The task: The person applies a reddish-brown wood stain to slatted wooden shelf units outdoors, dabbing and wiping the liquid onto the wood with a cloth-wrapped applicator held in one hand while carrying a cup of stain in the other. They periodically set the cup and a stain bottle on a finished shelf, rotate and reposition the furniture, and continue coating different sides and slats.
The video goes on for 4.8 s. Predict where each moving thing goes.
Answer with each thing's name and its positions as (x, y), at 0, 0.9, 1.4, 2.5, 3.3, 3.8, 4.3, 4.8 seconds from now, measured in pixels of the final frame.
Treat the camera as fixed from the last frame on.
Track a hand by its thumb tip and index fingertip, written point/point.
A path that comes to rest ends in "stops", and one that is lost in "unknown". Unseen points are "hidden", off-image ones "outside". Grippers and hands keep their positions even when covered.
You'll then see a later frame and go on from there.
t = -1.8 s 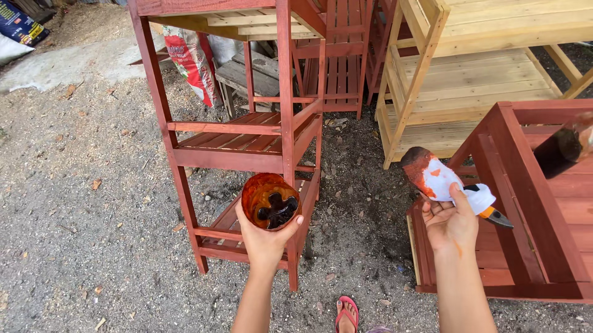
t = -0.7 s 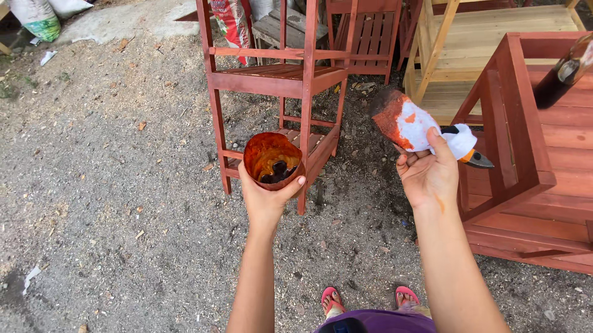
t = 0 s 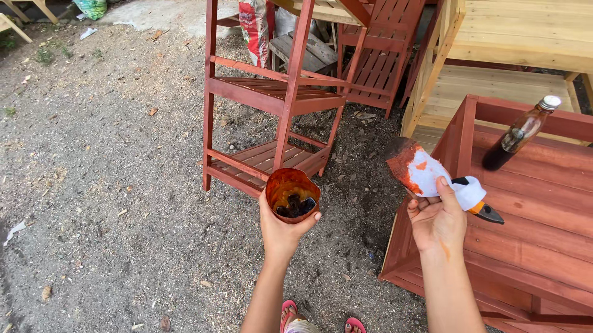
cut plastic bottle cup of stain: (293, 195) (316, 134) (329, 115) (345, 66) (341, 83) (344, 82) (336, 64) (331, 67)
brush wrapped in white cloth: (439, 182) (330, 118) (342, 97) (381, 51) (350, 53) (350, 59) (352, 70) (344, 96)
left hand: (320, 213)/(278, 182) (337, 153)/(305, 114) (343, 133)/(319, 96) (356, 72)/(335, 59) (354, 86)/(330, 79) (356, 85)/(334, 79) (348, 67)/(327, 61) (343, 69)/(323, 65)
right hand: (443, 179)/(438, 173) (323, 126)/(335, 123) (334, 104)/(344, 103) (373, 51)/(378, 45) (351, 54)/(350, 44) (350, 58)/(349, 51) (354, 70)/(349, 63) (340, 97)/(341, 90)

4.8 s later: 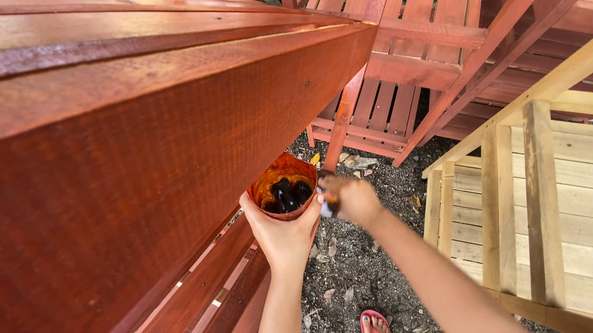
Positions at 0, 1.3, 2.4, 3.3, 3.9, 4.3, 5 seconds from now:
cut plastic bottle cup of stain: (284, 188) (286, 198) (285, 205) (275, 217) (261, 235) (253, 255) (231, 289)
brush wrapped in white cloth: (328, 195) (347, 167) (330, 188) (341, 179) (335, 182) (326, 229) (316, 237)
left hand: (320, 194)/(259, 179) (326, 208)/(261, 185) (322, 213)/(265, 195) (309, 221)/(251, 208) (297, 235)/(236, 222) (291, 257)/(220, 235) (262, 287)/(206, 270)
right hand: (321, 198)/(321, 180) (339, 178)/(351, 162) (326, 197)/(323, 182) (333, 188)/(344, 174) (326, 190)/(338, 170) (317, 235)/(315, 227) (300, 245)/(308, 238)

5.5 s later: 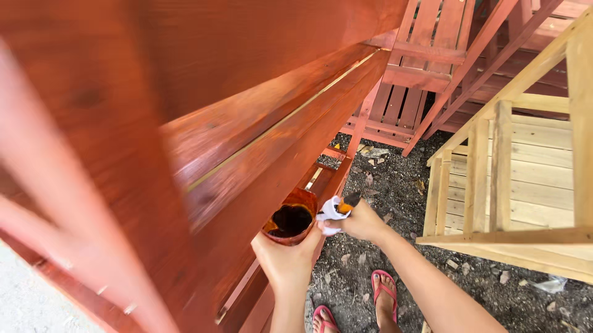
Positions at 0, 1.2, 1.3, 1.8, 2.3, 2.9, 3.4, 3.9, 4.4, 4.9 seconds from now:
cut plastic bottle cup of stain: (291, 217) (288, 239) (295, 236) (312, 247) (313, 243) (323, 287) (326, 289) (324, 299) (324, 305) (316, 305)
brush wrapped in white cloth: (335, 212) (359, 194) (380, 176) (322, 238) (356, 203) (314, 204) (332, 191) (339, 175) (295, 228) (279, 263)
left hand: (320, 220)/(270, 208) (321, 245)/(262, 230) (326, 247)/(261, 230) (349, 261)/(285, 233) (344, 257)/(279, 236) (350, 304)/(289, 280) (352, 306)/(295, 282) (349, 316)/(292, 294) (349, 320)/(293, 299) (341, 317)/(286, 301)
right hand: (321, 222)/(323, 212) (349, 201)/(348, 186) (369, 186)/(373, 163) (323, 251)/(308, 234) (346, 211)/(344, 186) (313, 197)/(308, 189) (321, 192)/(322, 181) (325, 173)/(326, 163) (287, 233)/(282, 219) (273, 272)/(267, 255)

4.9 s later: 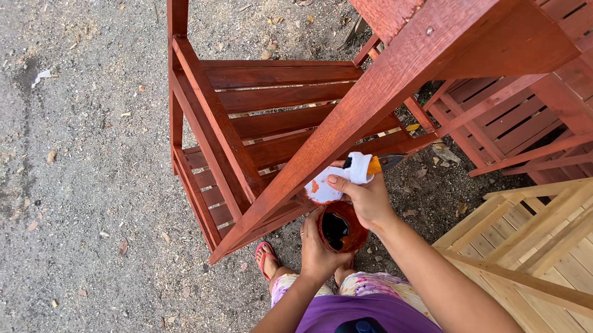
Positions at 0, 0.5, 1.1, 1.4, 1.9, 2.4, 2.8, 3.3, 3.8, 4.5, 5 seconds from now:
cut plastic bottle cup of stain: (341, 228) (338, 230) (338, 226) (339, 243) (352, 237) (375, 226) (386, 223) (386, 216) (367, 232) (304, 253) (297, 240)
brush wrapped in white cloth: (344, 177) (328, 182) (355, 175) (318, 186) (410, 159) (429, 147) (431, 144) (423, 149) (392, 165) (327, 182) (356, 131)
left hand: (354, 249)/(321, 208) (354, 248)/(324, 208) (348, 248)/(320, 207) (355, 256)/(328, 212) (363, 260)/(337, 212) (387, 249)/(360, 199) (406, 227)/(367, 194) (405, 223)/(368, 185) (381, 255)/(353, 201) (319, 279)/(292, 223) (318, 266)/(280, 212)
right hand: (335, 180)/(337, 165) (318, 184)/(324, 167) (345, 177)/(347, 164) (306, 193)/(307, 180) (402, 153)/(410, 151) (421, 145)/(435, 147) (428, 147)/(436, 145) (423, 143)/(424, 140) (384, 167)/(391, 161) (316, 182)/(320, 168) (359, 124)/(347, 117)

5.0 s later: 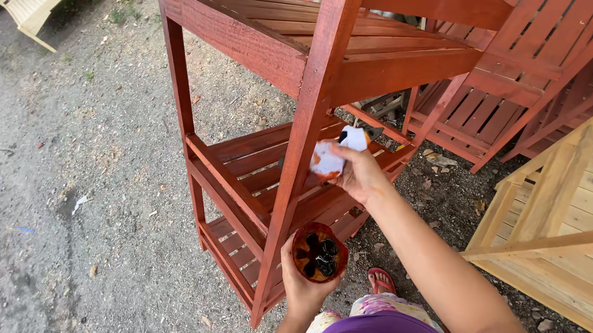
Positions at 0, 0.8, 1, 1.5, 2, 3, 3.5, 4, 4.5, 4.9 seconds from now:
cut plastic bottle cup of stain: (319, 253) (332, 221) (343, 217) (350, 215) (343, 200) (296, 257) (316, 239) (328, 229) (311, 241) (300, 246)
brush wrapped in white cloth: (335, 153) (327, 158) (339, 135) (350, 132) (363, 117) (310, 170) (327, 186) (312, 215) (333, 181) (316, 164)
left hand: (343, 270)/(297, 233) (360, 235)/(316, 207) (369, 233)/(325, 203) (374, 236)/(329, 197) (368, 216)/(316, 185) (321, 243)/(277, 268) (342, 229)/(295, 244) (348, 219)/(304, 220) (337, 235)/(292, 250) (325, 231)/(285, 253)
right hand: (335, 146)/(326, 146) (335, 143)/(328, 144) (350, 129)/(345, 129) (359, 119)/(352, 122) (364, 106)/(357, 107) (307, 171)/(298, 163) (326, 196)/(315, 188) (321, 223)/(316, 218) (331, 189)/(322, 184) (321, 156)/(311, 151)

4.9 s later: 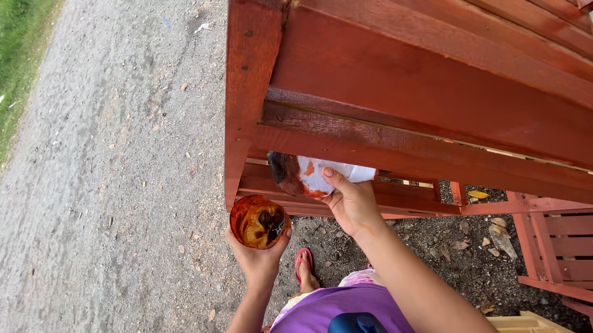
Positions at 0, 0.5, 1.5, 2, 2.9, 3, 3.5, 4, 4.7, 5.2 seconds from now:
cut plastic bottle cup of stain: (258, 222) (248, 229) (196, 217) (182, 213) (174, 215) (178, 214) (177, 208) (182, 206) (173, 170) (189, 136)
brush wrapped in white cloth: (320, 175) (296, 179) (286, 188) (278, 193) (288, 179) (293, 177) (269, 179) (299, 170) (316, 159) (323, 183)
left hand: (288, 229)/(244, 216) (279, 235)/(233, 226) (229, 217)/(175, 216) (215, 214)/(158, 209) (206, 213)/(151, 215) (208, 213)/(151, 214) (208, 206)/(151, 206) (213, 206)/(159, 204) (204, 173)/(153, 163) (215, 148)/(176, 123)
right hand: (330, 173)/(329, 158) (299, 179)/(297, 169) (277, 187)/(282, 181) (271, 193)/(277, 183) (278, 179)/(278, 174) (289, 176)/(289, 171) (258, 184)/(265, 169) (296, 168)/(293, 163) (321, 154)/(308, 145) (318, 179)/(318, 173)

